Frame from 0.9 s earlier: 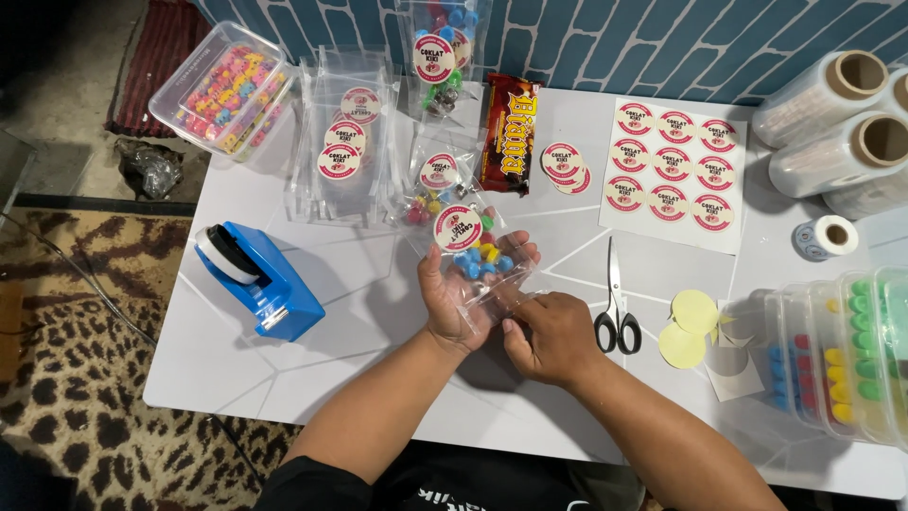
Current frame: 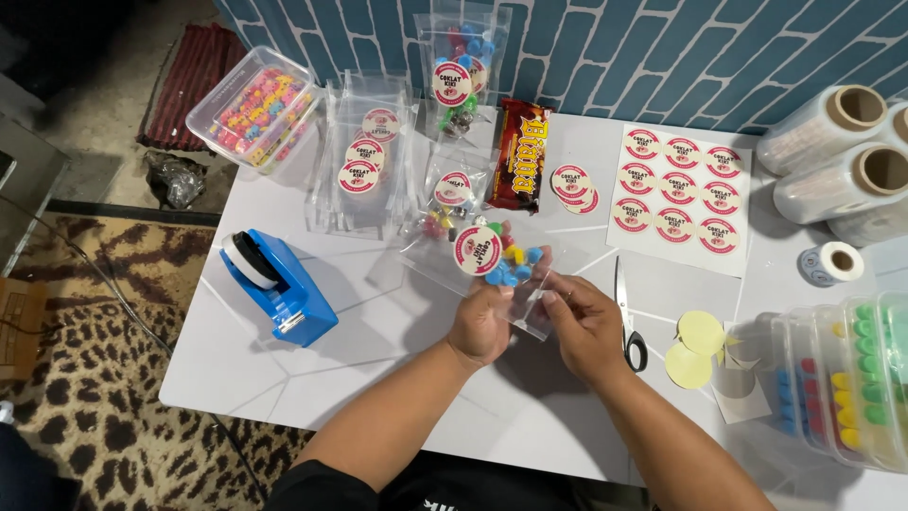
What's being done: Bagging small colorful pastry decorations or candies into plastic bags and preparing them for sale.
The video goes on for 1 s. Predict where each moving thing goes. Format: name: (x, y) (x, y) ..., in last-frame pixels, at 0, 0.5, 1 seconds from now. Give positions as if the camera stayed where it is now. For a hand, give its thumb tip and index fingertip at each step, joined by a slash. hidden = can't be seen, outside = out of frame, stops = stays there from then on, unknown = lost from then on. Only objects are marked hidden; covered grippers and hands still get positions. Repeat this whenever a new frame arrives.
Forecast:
clear labeled bag of colorful candies: (492, 261) (552, 295) (553, 302)
left hand: (514, 294)/(514, 236) (556, 336)/(489, 215) (544, 326)/(550, 253)
right hand: (550, 294)/(544, 270) (624, 292)/(611, 277) (596, 306)/(581, 301)

